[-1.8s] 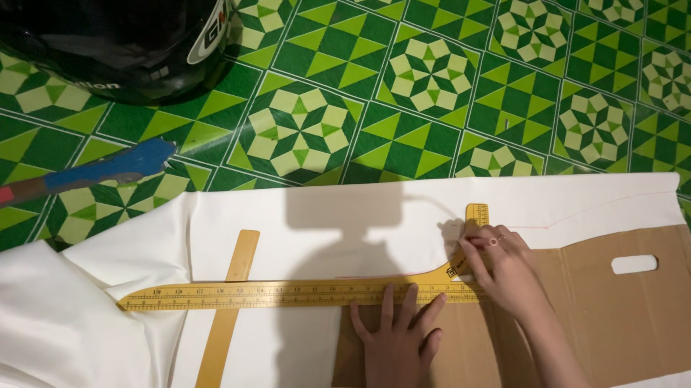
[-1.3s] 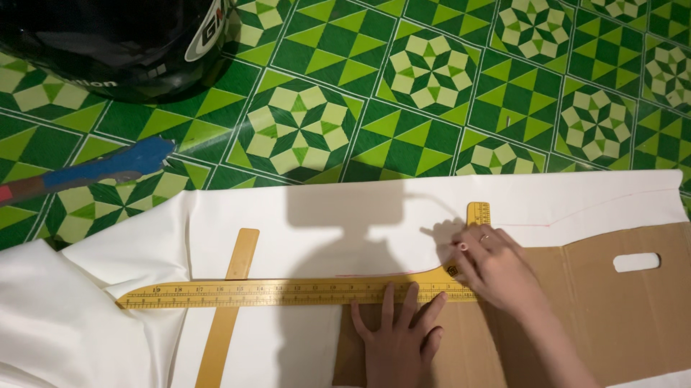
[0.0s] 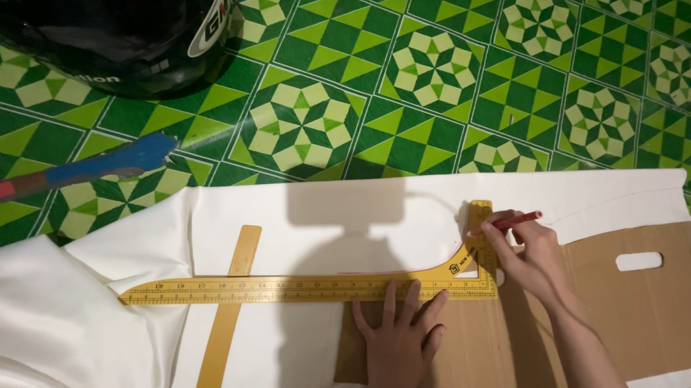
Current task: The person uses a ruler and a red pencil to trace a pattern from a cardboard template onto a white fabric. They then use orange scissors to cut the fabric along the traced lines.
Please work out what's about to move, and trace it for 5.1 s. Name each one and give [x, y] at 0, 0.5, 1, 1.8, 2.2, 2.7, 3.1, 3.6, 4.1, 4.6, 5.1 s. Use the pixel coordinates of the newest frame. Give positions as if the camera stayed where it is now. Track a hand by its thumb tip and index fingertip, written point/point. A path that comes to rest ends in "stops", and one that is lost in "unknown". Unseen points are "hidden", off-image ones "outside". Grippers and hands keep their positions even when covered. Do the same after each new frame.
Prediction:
yellow L-shaped ruler: [342, 289] [342, 289] [342, 289] [339, 285] [345, 283] [327, 304] [68, 337] outside stops
red pencil: [505, 224] [519, 228] [541, 239] [561, 286] [555, 285] [555, 287] [549, 278] [538, 304] outside outside outside
left hand: [441, 328]/[442, 294] [441, 326]/[443, 294] [438, 324]/[440, 297] [398, 311]/[421, 284] [397, 306]/[429, 288] [353, 343]/[424, 290] [93, 375]/[80, 337] outside outside outside outside
right hand: [487, 228]/[487, 223] [495, 225]/[494, 219] [515, 233]/[522, 228] [559, 277]/[556, 279] [556, 276]/[548, 275] [550, 276]/[541, 279] [541, 270]/[536, 271] [529, 296]/[520, 288] outside outside outside

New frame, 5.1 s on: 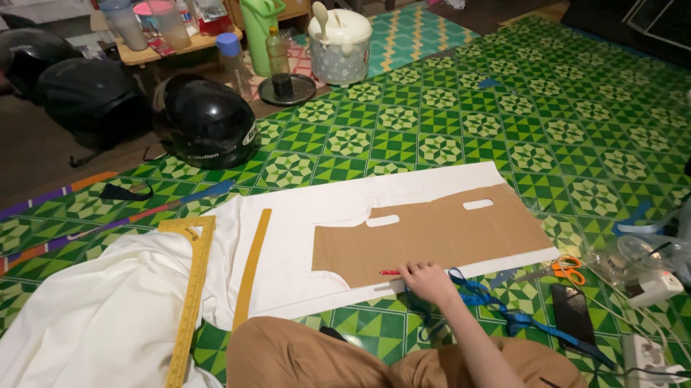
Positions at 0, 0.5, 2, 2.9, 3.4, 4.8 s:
red pencil: [397, 272] [432, 268] [451, 307] stops
orange-handled scissors: [554, 268] [554, 268] [554, 268] [547, 248] [464, 293] [383, 334]
left hand: [347, 300]/[345, 282] [364, 341]/[363, 321] [346, 295]/[350, 288] [366, 298]/[375, 296] [447, 294]/[464, 298] [329, 298]/[328, 294]
right hand: [410, 276]/[408, 269] [420, 267]/[427, 264] [537, 288]/[534, 273] [569, 241]/[573, 234] [476, 240]/[474, 243] [382, 335]/[388, 358]

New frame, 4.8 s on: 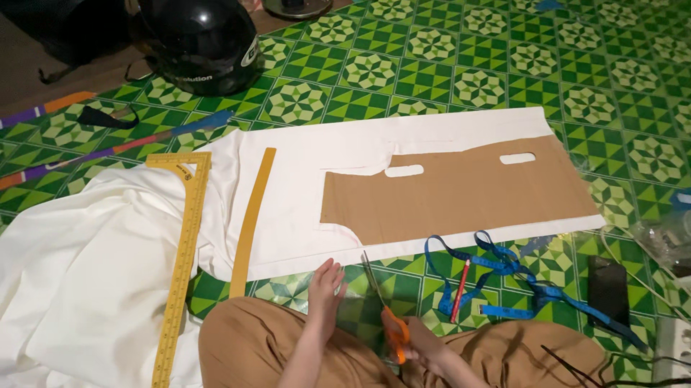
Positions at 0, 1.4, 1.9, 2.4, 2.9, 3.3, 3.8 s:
orange-handled scissors: [389, 313] [493, 237] [536, 228] [538, 226] [545, 227] stops
blue measuring tape: [507, 272] [507, 272] [507, 272] [507, 272] [519, 255] [517, 260] [521, 264]
left hand: [332, 268]/[331, 261] [344, 266]/[350, 259] [458, 282]/[462, 277] [487, 295]/[484, 285] [460, 295]/[462, 277] [459, 292]/[458, 279] [471, 278]/[474, 272]
right hand: [388, 312]/[392, 336] [496, 259]/[503, 250] [548, 247]/[552, 238] [555, 241]/[556, 236] [507, 257]/[514, 246] [547, 262]/[548, 254] [588, 263]/[593, 256]

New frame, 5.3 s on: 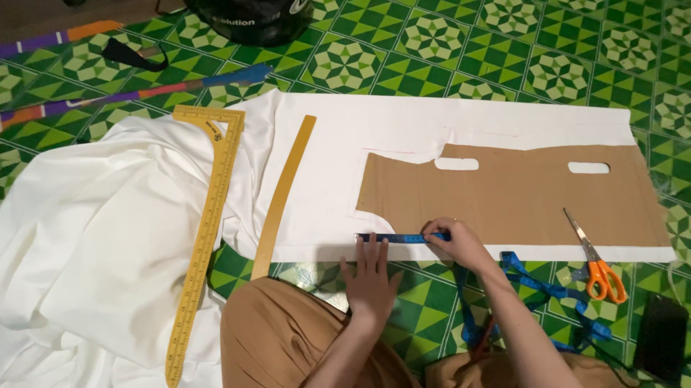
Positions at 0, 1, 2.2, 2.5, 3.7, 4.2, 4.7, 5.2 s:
red pencil: [486, 336] [486, 336] [406, 213] [402, 215] [393, 222] [406, 219] [391, 212] [381, 212]
left hand: [400, 273]/[382, 239] [392, 272]/[374, 242] [397, 277]/[380, 246] [398, 276]/[381, 247] [401, 278]/[378, 253] [400, 278]/[381, 247] [403, 295]/[394, 277] [336, 247]/[345, 217]
right hand: [428, 239]/[427, 234] [537, 308]/[535, 308] [387, 225]/[384, 223] [384, 230]/[381, 228] [379, 235]/[376, 231] [386, 226]/[382, 225] [375, 220]/[374, 217] [367, 219]/[366, 214]

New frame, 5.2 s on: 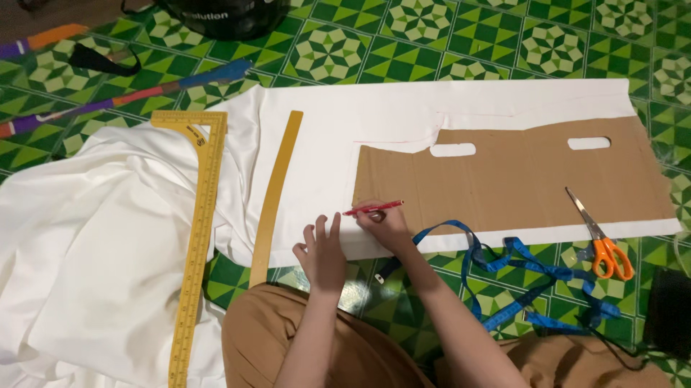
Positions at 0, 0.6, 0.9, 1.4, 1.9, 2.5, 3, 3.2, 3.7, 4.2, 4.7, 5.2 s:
red pencil: [374, 208] [375, 211] [377, 212] [380, 215] [381, 216] [382, 219] [385, 223] [385, 223] [386, 223] [378, 213] [381, 219] [383, 223]
left hand: [328, 247]/[335, 216] [342, 237]/[336, 214] [342, 238]/[334, 215] [342, 238]/[335, 215] [350, 237]/[343, 212] stops
right hand: [359, 215]/[358, 210] [360, 218]/[358, 214] [362, 218]/[360, 215] [364, 219]/[364, 216] [365, 219]/[365, 216] [366, 223]/[365, 219] [368, 226]/[367, 222] [369, 227]/[367, 223] [369, 226]/[369, 222] [363, 217]/[362, 213] [365, 222]/[364, 219] [367, 227]/[366, 223]

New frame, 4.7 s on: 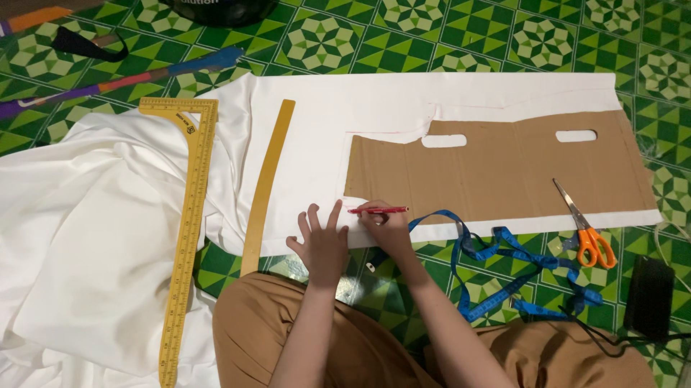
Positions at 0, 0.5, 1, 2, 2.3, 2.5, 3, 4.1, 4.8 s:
red pencil: [379, 210] [381, 215] [381, 219] [384, 231] [404, 233] [487, 221] [539, 279] stops
orange-handled scissors: [584, 226] [584, 226] [584, 226] [584, 226] [584, 226] [584, 226] [591, 238] [461, 348] [383, 354]
left hand: [345, 228]/[338, 201] [345, 227]/[338, 201] [344, 228]/[337, 201] [343, 229]/[336, 201] [343, 229]/[336, 202] [339, 231]/[332, 203] [329, 239]/[318, 220] [362, 274]/[359, 266] [342, 263]/[333, 251]
right hand: [362, 214]/[362, 211] [365, 218]/[364, 214] [365, 224]/[363, 221] [367, 236]/[367, 234] [385, 242]/[380, 244] [467, 227]/[465, 234] [578, 249]/[585, 255] [442, 307]/[438, 325] [367, 313]/[370, 335]

